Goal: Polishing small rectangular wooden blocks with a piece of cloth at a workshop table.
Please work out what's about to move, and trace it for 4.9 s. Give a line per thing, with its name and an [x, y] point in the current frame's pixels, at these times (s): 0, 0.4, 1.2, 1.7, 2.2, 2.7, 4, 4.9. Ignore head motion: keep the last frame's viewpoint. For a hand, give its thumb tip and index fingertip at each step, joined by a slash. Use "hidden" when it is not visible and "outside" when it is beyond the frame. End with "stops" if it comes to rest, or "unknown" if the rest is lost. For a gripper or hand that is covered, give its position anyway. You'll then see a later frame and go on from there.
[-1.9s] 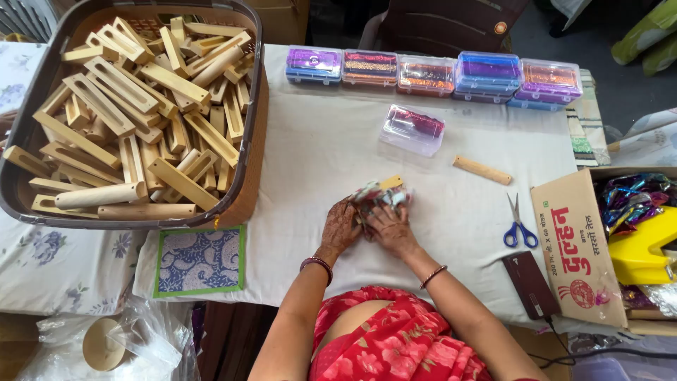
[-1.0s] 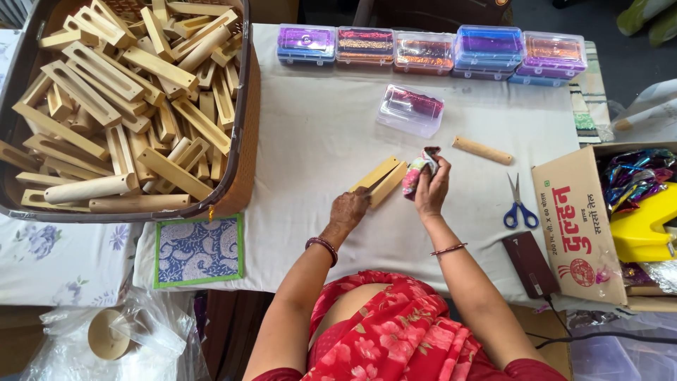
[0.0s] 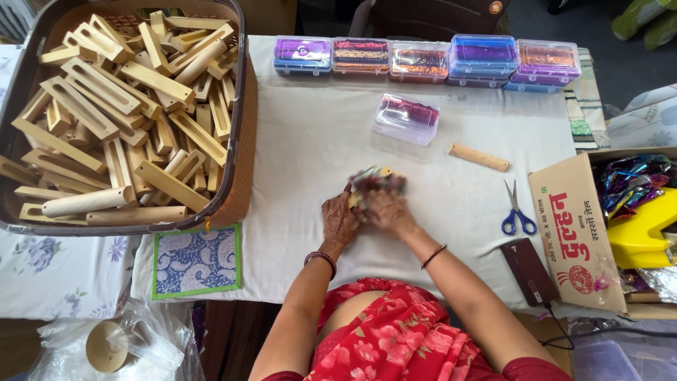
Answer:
floral polishing cloth: [376, 187] [381, 182] [383, 182] [357, 201] [368, 190] [394, 176] [402, 171] [375, 183]
right hand: [366, 216]/[364, 198] [366, 209]/[371, 184] [377, 199]/[372, 183] [361, 215]/[354, 204] [368, 205]/[371, 199] [382, 190]/[390, 169] [387, 187]/[394, 164] [364, 202]/[356, 180]

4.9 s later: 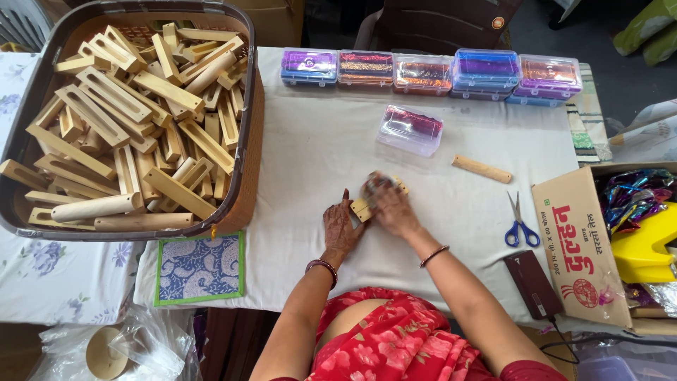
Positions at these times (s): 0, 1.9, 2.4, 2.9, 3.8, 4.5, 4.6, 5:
floral polishing cloth: [380, 190] [390, 196] [382, 194] [385, 194] [381, 186] [387, 185] [400, 180] [380, 201]
slotted wooden block: [374, 193] [382, 195] [381, 191] [381, 193] [381, 182] [377, 176] stops
slotted wooden block: [383, 202] [393, 204] [394, 198] [393, 201] [393, 190] [388, 185] [388, 189] [393, 202]
left hand: [368, 223]/[343, 190] [352, 377]/[358, 352] unknown
right hand: [369, 209]/[361, 187] [388, 221]/[382, 207] [378, 214]/[375, 198] [377, 216]/[374, 193] [376, 207]/[379, 180] [397, 202]/[388, 185] [402, 204]/[394, 188] [395, 210]/[375, 196]

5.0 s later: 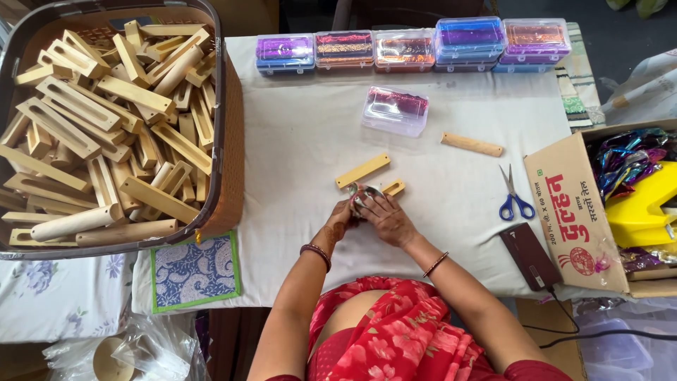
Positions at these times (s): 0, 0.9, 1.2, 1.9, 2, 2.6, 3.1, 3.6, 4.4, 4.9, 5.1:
floral polishing cloth: [365, 200] [401, 182] [376, 200] [356, 192] [364, 195] [356, 197] [363, 191] [380, 180] [360, 201] [394, 177] [354, 188]
slotted wooden block: [381, 197] [373, 200] [374, 200] [377, 196] [374, 196] [372, 196] [369, 195] [368, 197] [373, 195] [370, 198] [369, 190]
left hand: [358, 194]/[365, 201] [356, 196]/[363, 196] [346, 189]/[361, 197] [360, 205]/[353, 180] [356, 210]/[351, 180] [357, 212]/[343, 179] [351, 197]/[359, 201] [347, 195]/[357, 207] [349, 196]/[358, 205] [356, 197]/[360, 203] [353, 206]/[349, 195]
right hand: [381, 207]/[359, 195] [386, 195]/[382, 189] [365, 205]/[365, 202] [369, 210]/[356, 197] [365, 216]/[354, 197] [349, 226]/[345, 197] [368, 202]/[360, 187] [362, 203]/[369, 173] [365, 218]/[353, 207] [395, 193]/[390, 182] [367, 205]/[357, 195]

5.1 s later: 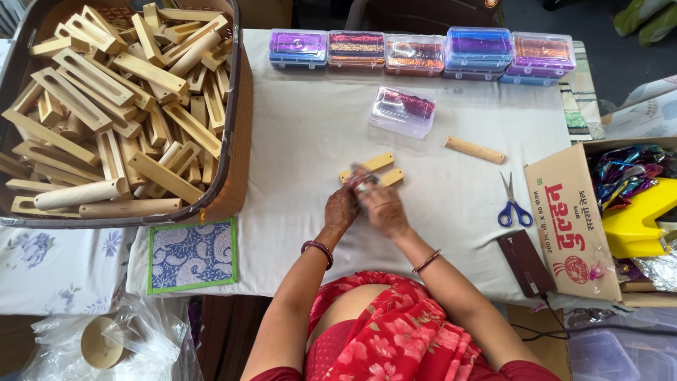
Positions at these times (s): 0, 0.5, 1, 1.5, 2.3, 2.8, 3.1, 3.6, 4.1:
floral polishing cloth: [362, 183] [387, 172] [401, 165] [393, 181] [384, 194] [381, 184] [419, 173] [390, 180] [374, 184]
slotted wooden block: [366, 167] [366, 167] [366, 167] [377, 173] [382, 179] [385, 182] [384, 179] stops
left hand: [359, 201]/[355, 191] [358, 203]/[351, 188] [357, 195]/[352, 182] [361, 180]/[365, 176] [361, 186]/[365, 185] [367, 204]/[365, 195] [366, 202]/[370, 191] [368, 208]/[362, 181] [366, 208]/[358, 175]
right hand: [373, 200]/[364, 190] [379, 199]/[377, 181] [388, 193]/[389, 173] [393, 203]/[389, 187] [386, 210]/[376, 206] [380, 206]/[373, 185] [407, 193]/[412, 173] [398, 197]/[393, 184] [373, 201]/[367, 191]

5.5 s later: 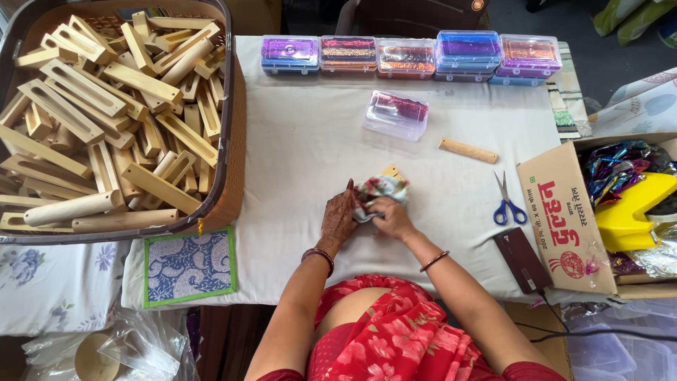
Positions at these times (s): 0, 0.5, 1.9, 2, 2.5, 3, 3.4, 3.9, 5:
floral polishing cloth: [381, 194] [380, 195] [381, 195] [376, 189] [387, 199] [394, 186] [409, 174] [393, 190] [370, 192]
slotted wooden block: hidden [387, 191] [387, 192] [387, 192] [387, 190] [389, 203] [388, 202] [384, 206] [386, 193]
left hand: [359, 221]/[348, 179] [359, 218]/[349, 179] [362, 218]/[350, 178] [363, 219]/[350, 179] [362, 217]/[358, 199] [380, 206]/[376, 202] [365, 196]/[375, 204] [365, 199]/[374, 205] [367, 222]/[348, 183]
right hand: [375, 216]/[370, 209] [361, 210]/[358, 197] [366, 204]/[365, 194] [372, 202]/[374, 186] [377, 220]/[374, 207] [396, 201]/[395, 193] [409, 191]/[407, 178] [389, 212]/[384, 195] [366, 216]/[361, 194]

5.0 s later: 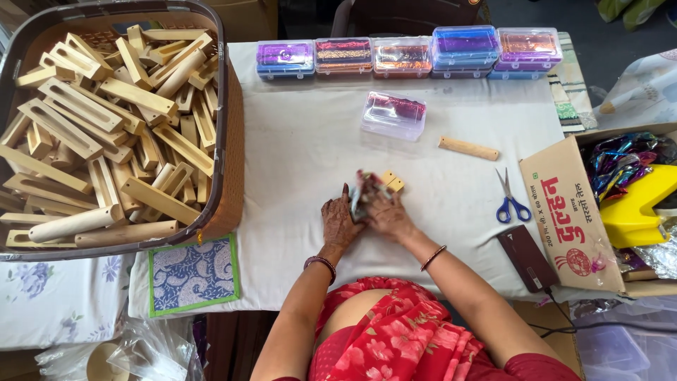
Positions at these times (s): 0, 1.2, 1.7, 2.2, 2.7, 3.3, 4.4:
floral polishing cloth: [368, 194] [398, 179] [392, 189] [381, 202] [396, 182] [387, 185] [388, 176]
slotted wooden block: [372, 185] [373, 193] [372, 195] [376, 196] [381, 197] [378, 198] [370, 188]
left hand: [366, 223]/[346, 186] [424, 276]/[441, 234] [471, 342]/[506, 313] [487, 274]/[482, 266] [383, 234]/[360, 185] [372, 221]/[356, 182] [365, 217]/[337, 176]
right hand: [365, 218]/[359, 196] [384, 206]/[386, 185] [370, 211]/[376, 194] [380, 211]/[378, 200] [381, 203]/[386, 183] [388, 201]/[383, 191] [366, 195]/[373, 174]

